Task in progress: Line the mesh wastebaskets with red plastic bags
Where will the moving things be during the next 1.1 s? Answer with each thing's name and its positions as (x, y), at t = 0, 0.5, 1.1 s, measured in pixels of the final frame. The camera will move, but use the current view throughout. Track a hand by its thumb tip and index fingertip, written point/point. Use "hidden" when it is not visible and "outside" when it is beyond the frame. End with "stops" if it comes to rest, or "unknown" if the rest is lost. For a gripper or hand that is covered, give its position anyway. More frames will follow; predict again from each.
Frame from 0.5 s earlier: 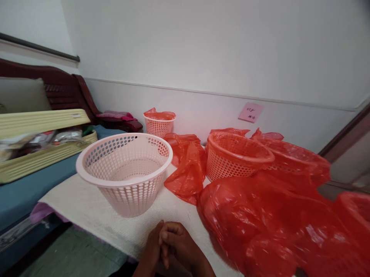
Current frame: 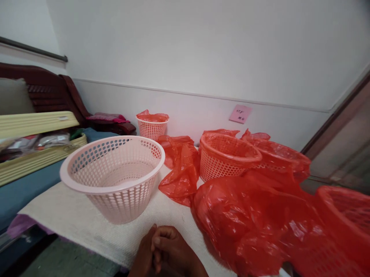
right hand: (154, 240)/(153, 248) (163, 216)/(161, 216) (180, 205)/(179, 203)

